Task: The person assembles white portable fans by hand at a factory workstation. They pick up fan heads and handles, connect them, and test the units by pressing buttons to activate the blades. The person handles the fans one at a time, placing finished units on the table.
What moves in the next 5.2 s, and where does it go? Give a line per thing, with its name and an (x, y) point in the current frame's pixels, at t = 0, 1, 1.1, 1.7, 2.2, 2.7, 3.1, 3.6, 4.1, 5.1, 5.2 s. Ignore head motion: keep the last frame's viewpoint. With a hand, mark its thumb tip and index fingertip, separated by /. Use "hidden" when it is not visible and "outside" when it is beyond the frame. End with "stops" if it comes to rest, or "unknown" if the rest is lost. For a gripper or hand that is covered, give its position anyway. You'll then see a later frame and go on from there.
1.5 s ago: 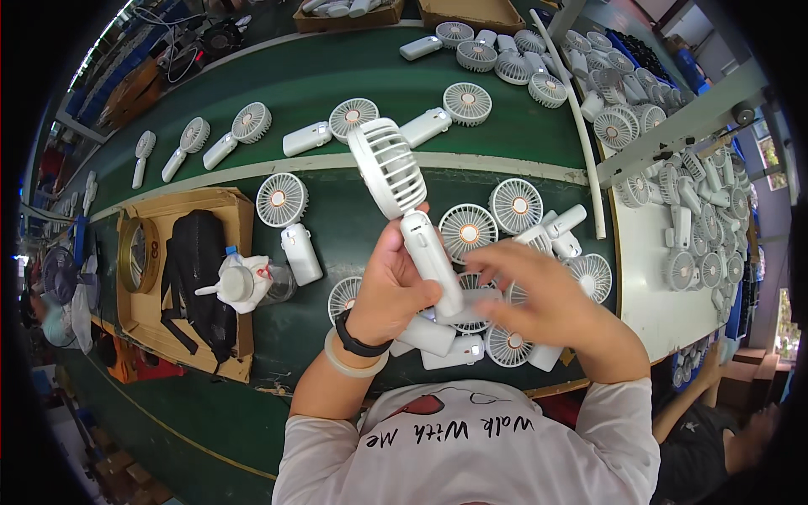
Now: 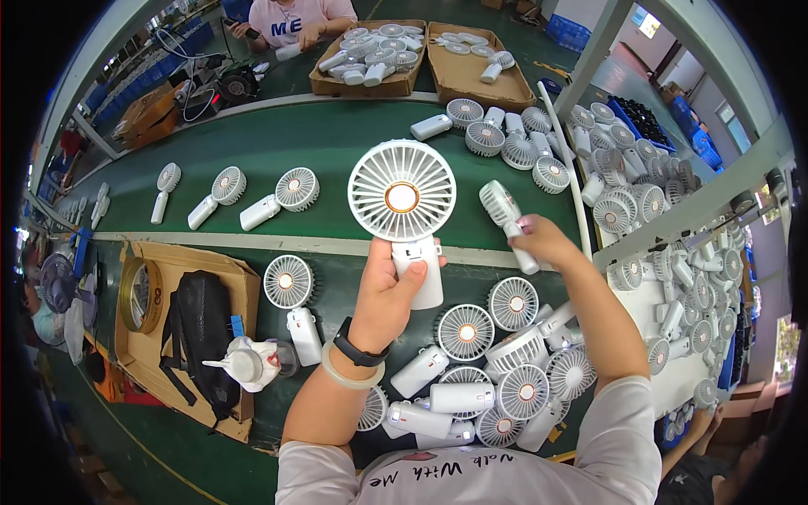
white handheld fan: (407, 221) (409, 208) (403, 209) (424, 218) (441, 206) (425, 202) (423, 207) (348, 237) (383, 299) (642, 352) (664, 336)
white handheld fan: (508, 223) (518, 202) (516, 205) (505, 194) (514, 188) (481, 183) (481, 192) (408, 205) (447, 265) (657, 351) (673, 337)
white handheld fan: (548, 167) (548, 167) (548, 167) (548, 167) (548, 167) (546, 165) (491, 210) (519, 214) (528, 232) (659, 349) (676, 340)
white handheld fan: (282, 198) (282, 198) (282, 198) (282, 198) (282, 198) (282, 198) (282, 198) (282, 198) (356, 200) (456, 207) (469, 243)
left hand: (425, 261)/(415, 224) (452, 266)/(423, 221) (456, 271)/(432, 229) (461, 283)/(446, 213) (474, 266)/(460, 202) (434, 254)/(466, 205) (433, 266)/(462, 210) (381, 307)/(396, 217) (459, 364)/(450, 275) (430, 227)/(465, 233) (436, 269)/(483, 268)
right hand: (513, 241)/(516, 230) (512, 247)/(509, 208) (509, 249)/(508, 208) (498, 240)/(497, 198) (503, 229)/(502, 190) (534, 186)/(547, 156) (509, 236)/(511, 201) (511, 253)/(498, 219) (515, 291)/(510, 228) (660, 352)/(639, 339) (670, 325)/(657, 322)

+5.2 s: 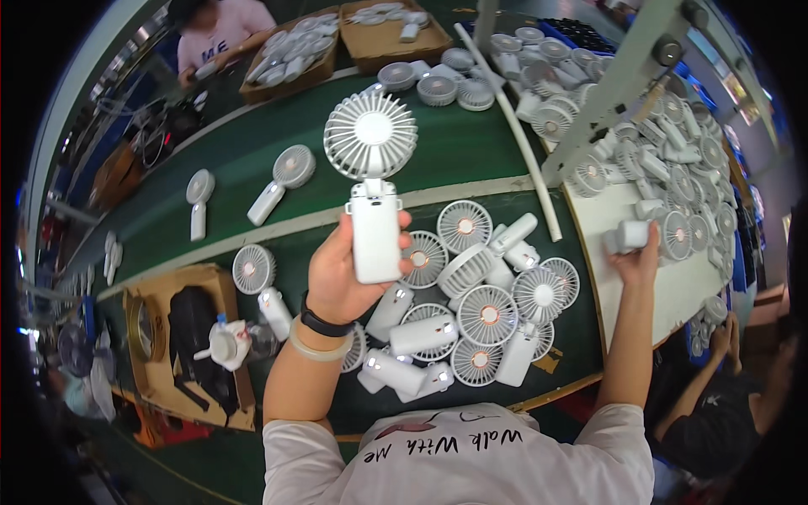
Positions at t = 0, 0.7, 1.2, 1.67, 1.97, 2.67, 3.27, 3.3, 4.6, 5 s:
white handheld fan: (372, 181) (323, 247) (312, 233) (307, 235) (291, 251) (311, 294) (261, 287) (261, 285) (321, 289) (465, 311)
white handheld fan: (482, 259) (480, 261) (520, 205) (485, 268) (437, 259) (368, 263) (292, 261) (291, 259) (359, 258) (439, 268)
white handheld fan: (460, 323) (460, 323) (460, 323) (460, 323) (460, 323) (463, 297) (466, 276) (470, 273) (453, 226) (413, 226)
left hand: (340, 211)/(386, 198) (364, 284)/(342, 241) (347, 273)/(329, 232) (341, 274)/(328, 235) (329, 289)/(311, 246) (366, 350)/(376, 279) (295, 333)/(315, 270) (291, 330)/(312, 270) (364, 361)/(377, 273) (460, 366)/(438, 301)
right hand: (652, 221)/(638, 222) (520, 253)/(490, 232) (576, 222)/(523, 223) (508, 295)/(475, 264) (445, 297)/(441, 262) (411, 309)/(401, 268) (452, 325)/(476, 292) (459, 323)/(483, 289) (452, 270)/(453, 225) (430, 376)/(421, 276)

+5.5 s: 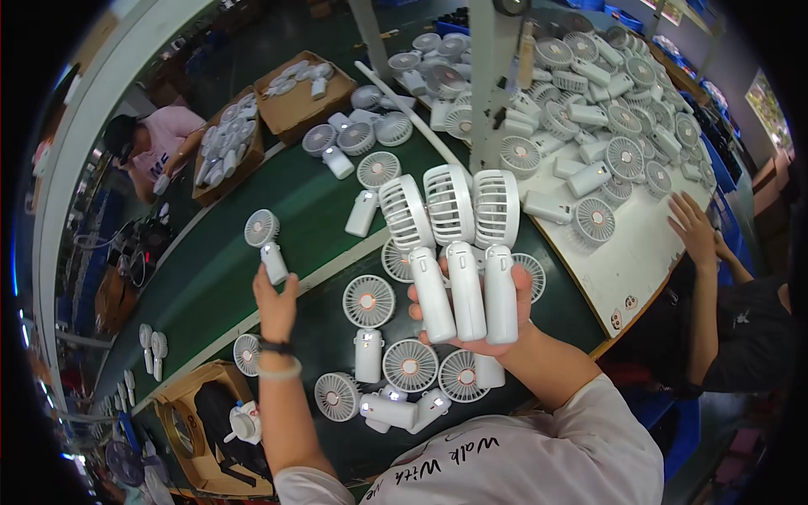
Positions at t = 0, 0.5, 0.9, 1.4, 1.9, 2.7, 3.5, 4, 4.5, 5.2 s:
white handheld fan: (419, 252) (529, 269) (661, 200) hidden hidden hidden hidden hidden hidden hidden
white handheld fan: (458, 246) (554, 275) (664, 196) hidden hidden hidden hidden hidden hidden hidden
white handheld fan: (497, 250) (580, 281) (669, 192) hidden hidden hidden hidden hidden hidden hidden
white handheld fan: (266, 242) (259, 237) (319, 254) (308, 306) (269, 342) (233, 281) (243, 268) (228, 273) (215, 274) (222, 283)
white handheld fan: (369, 324) (369, 324) (369, 324) (369, 324) (368, 316) (314, 229) (319, 214) (317, 194) (297, 227) (286, 200)
left hand: (291, 276)/(261, 264) (265, 254)/(251, 251) (303, 297)/(342, 267) (352, 333)/(328, 300) (310, 358)/(296, 326) (264, 296)/(254, 274) (308, 296)/(293, 244) (298, 301)/(282, 249) (317, 288)/(308, 245) (321, 266)/(295, 227)
right hand: (525, 263)/(441, 260) (567, 338)/(536, 287) (652, 194)/(647, 200) (658, 199)/(667, 188) (385, 369)/(374, 352) (326, 256)/(316, 238) (327, 242)/(316, 212) (319, 231)/(309, 201) (316, 238)/(308, 228) (358, 168)/(352, 160)

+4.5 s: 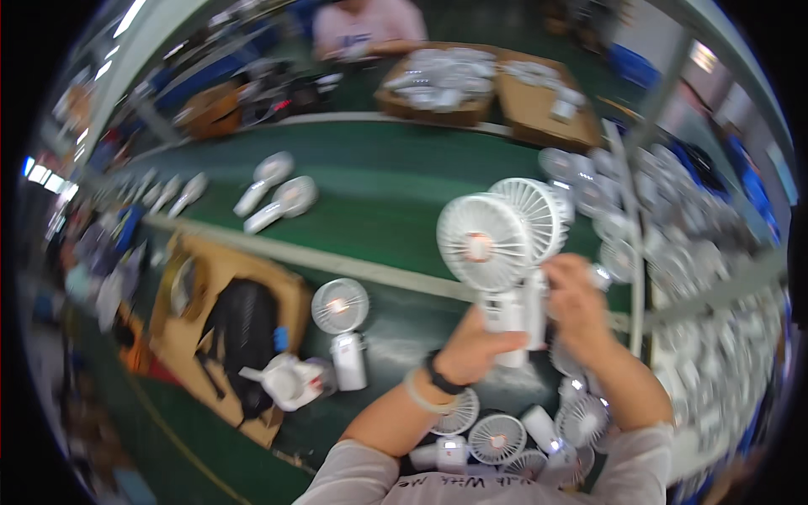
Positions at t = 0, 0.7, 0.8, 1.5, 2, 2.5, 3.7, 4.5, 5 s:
white handheld fan: (491, 271) (516, 261) (517, 261) (442, 266) (464, 279) (491, 296) hidden hidden hidden
white handheld fan: (530, 252) (543, 225) (542, 225) (484, 243) (510, 256) (543, 291) hidden hidden hidden
white handheld fan: hidden hidden hidden (577, 272) (579, 274) (568, 283) (707, 403) (663, 436) (665, 427)
white handheld fan: (454, 429) (454, 429) (454, 429) (454, 429) (454, 429) (454, 429) (454, 429) (457, 424) (470, 386)
left hand: (524, 342)/(529, 281) (544, 327)/(535, 256) (543, 329)/(536, 259) (461, 339)/(489, 257) (498, 355)/(513, 273) (505, 378)/(541, 294) unknown
right hand: (552, 291)/(547, 270) (566, 220)/(565, 207) (563, 215)/(561, 201) (575, 328)/(569, 277) (572, 316)/(576, 281) (560, 331)/(572, 295) (684, 417)/(698, 404) (648, 441)/(662, 427) (538, 478)/(572, 445)

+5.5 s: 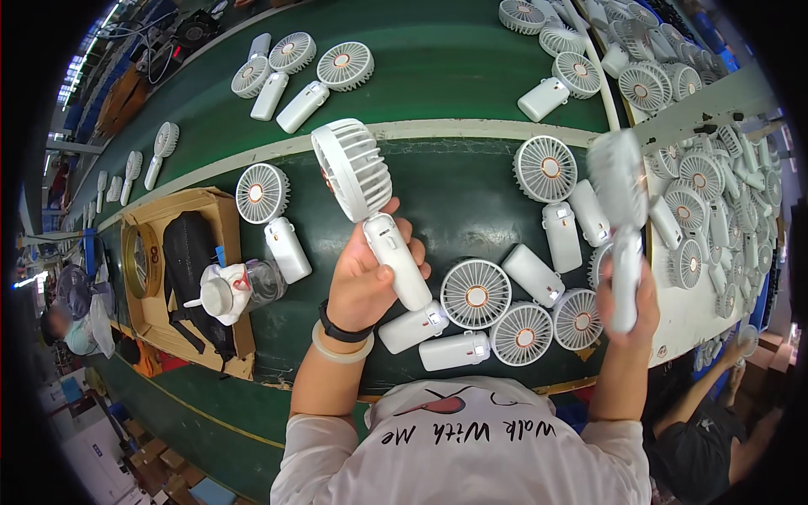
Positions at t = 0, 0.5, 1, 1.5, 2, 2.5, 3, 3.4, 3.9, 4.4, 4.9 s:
white handheld fan: (371, 211) (361, 198) (351, 194) (325, 229) (163, 328) (154, 330) (140, 320) (172, 315) stops
white handheld fan: (621, 227) (570, 138) (544, 193) (568, 182) (545, 166) (510, 181) (495, 190) (488, 134) (432, 174) (371, 143) (366, 141)
white handheld fan: (252, 68) (252, 68) (252, 68) (252, 68) (252, 68) (252, 68) (252, 68) (252, 68) (252, 68) (252, 68) (306, 63)
left hand: (390, 270)/(402, 204) (339, 242)/(395, 187) (389, 234)/(362, 188) (337, 267)/(326, 230) (177, 352)/(166, 322) (170, 338)/(155, 328) (161, 331)/(147, 331) (148, 333)/(122, 334) (440, 243)/(477, 184) (387, 190)/(391, 151) (379, 190)/(390, 156)
right hand: (655, 284)/(615, 236) (570, 181)/(570, 149) (555, 235)/(548, 198) (592, 207)/(572, 191) (575, 185)/(553, 176) (534, 198)/(522, 184) (521, 229)/(510, 191) (522, 256)/(482, 162) (506, 236)/(449, 239) (413, 41)/(415, 18) (358, 87)/(344, 47)

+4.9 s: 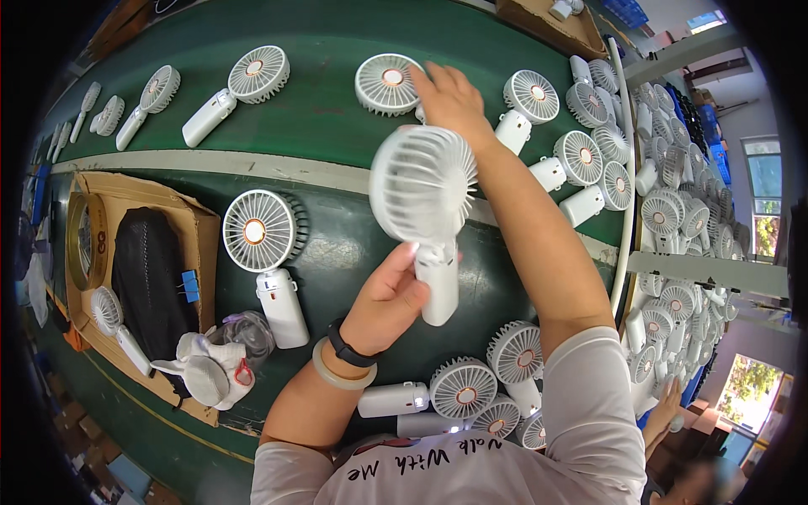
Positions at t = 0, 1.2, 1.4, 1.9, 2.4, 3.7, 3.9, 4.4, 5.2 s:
white handheld fan: (428, 218) (426, 231) (426, 231) (397, 220) (385, 234) (380, 240) (373, 238) (372, 238) (373, 255)
white handheld fan: (401, 91) (533, 205) (535, 204) (525, 233) (550, 236) (442, 237) (450, 241) (439, 232) (446, 242)
white handheld fan: (524, 110) (524, 110) (524, 110) (524, 110) (524, 110) (548, 112) (626, 202) (574, 218) (567, 214)
left hand: (432, 285)/(442, 238) (438, 277)/(437, 235) (441, 277)/(435, 232) (437, 283)/(419, 232) (441, 301)/(433, 249) (427, 308)/(425, 239) (413, 306)/(421, 237) (418, 303)/(421, 235) (441, 314)/(419, 231)
right hand: (405, 120)/(410, 66) (581, 220)/(514, 189) (574, 216)/(515, 186) (505, 253)/(501, 207) (501, 254)/(502, 205) (553, 155)/(552, 119) (616, 224)/(566, 177) (543, 238)/(528, 200) (517, 238)/(518, 202)

